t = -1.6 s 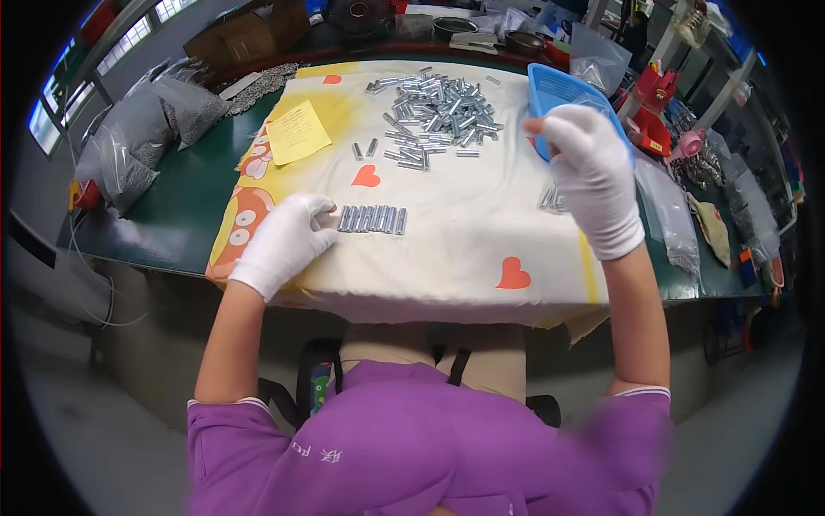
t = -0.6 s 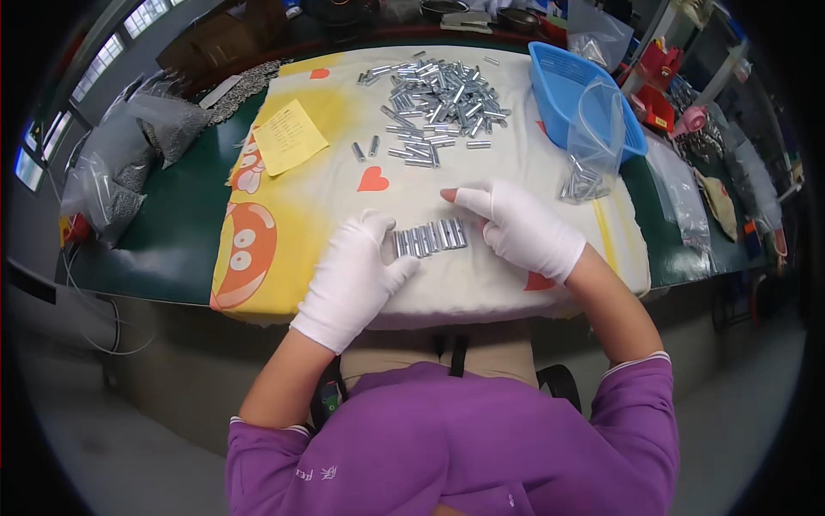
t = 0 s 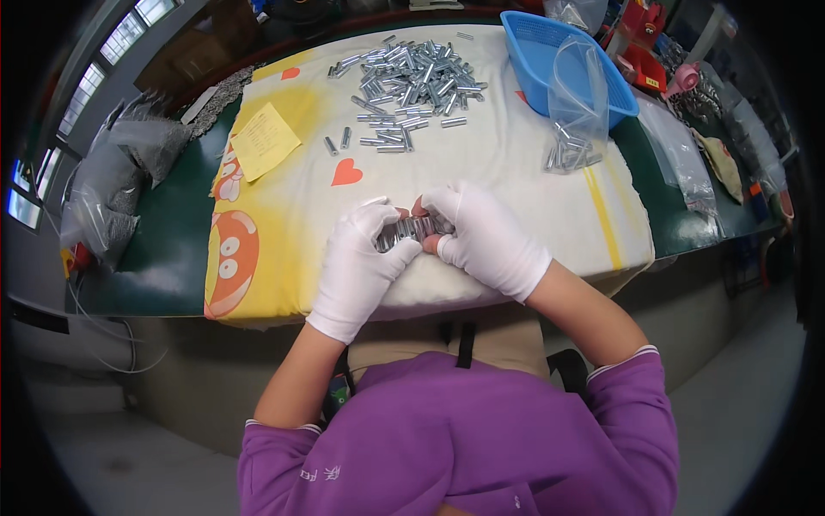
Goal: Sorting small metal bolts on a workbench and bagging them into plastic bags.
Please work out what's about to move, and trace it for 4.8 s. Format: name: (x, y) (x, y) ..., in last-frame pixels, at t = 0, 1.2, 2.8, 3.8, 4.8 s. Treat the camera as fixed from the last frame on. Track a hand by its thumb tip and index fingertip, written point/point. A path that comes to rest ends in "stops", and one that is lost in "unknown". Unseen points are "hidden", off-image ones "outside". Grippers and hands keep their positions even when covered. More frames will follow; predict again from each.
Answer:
clear plastic bag of bolts: (576, 107) (576, 107) (576, 107) (576, 107) (573, 135)
bunch of silver bolts: (424, 228) (422, 235) (661, 294) (677, 249) hidden
bunch of silver bolts: (393, 235) (394, 246) (347, 242) (354, 254) (384, 255)
left hand: (404, 244)/(397, 216) (404, 251)/(376, 192) (367, 245)/(366, 205) (374, 251)/(380, 209) (401, 249)/(406, 221)
right hand: (427, 245)/(419, 215) (420, 249)/(410, 218) (680, 284)/(661, 283) (695, 234)/(679, 233) (587, 110)/(579, 104)

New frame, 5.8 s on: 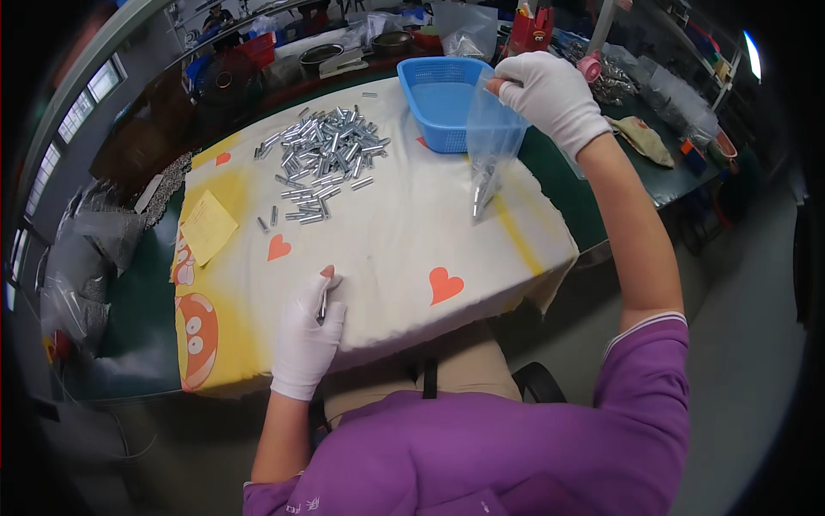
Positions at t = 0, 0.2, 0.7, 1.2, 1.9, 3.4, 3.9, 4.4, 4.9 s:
bunch of silver bolts: (322, 307) (317, 297) (333, 294) (343, 271) (356, 279) (347, 293) (386, 277) (579, 279) (592, 258)
left hand: (337, 303)/(328, 266) (322, 302)/(289, 254) (330, 323)/(317, 306) (331, 285)/(318, 269) (352, 295)/(347, 273) (346, 313)/(297, 248) (340, 307)/(286, 242) (311, 283)/(287, 233) (314, 286)/(295, 241)
right hand: (493, 84)/(499, 83) (464, 102)/(457, 86) (342, 292)/(316, 289) (351, 283)/(340, 248) (375, 285)/(364, 270) (356, 299)/(343, 271) (400, 278)/(396, 262) (594, 280)/(576, 271) (610, 258)/(592, 255)

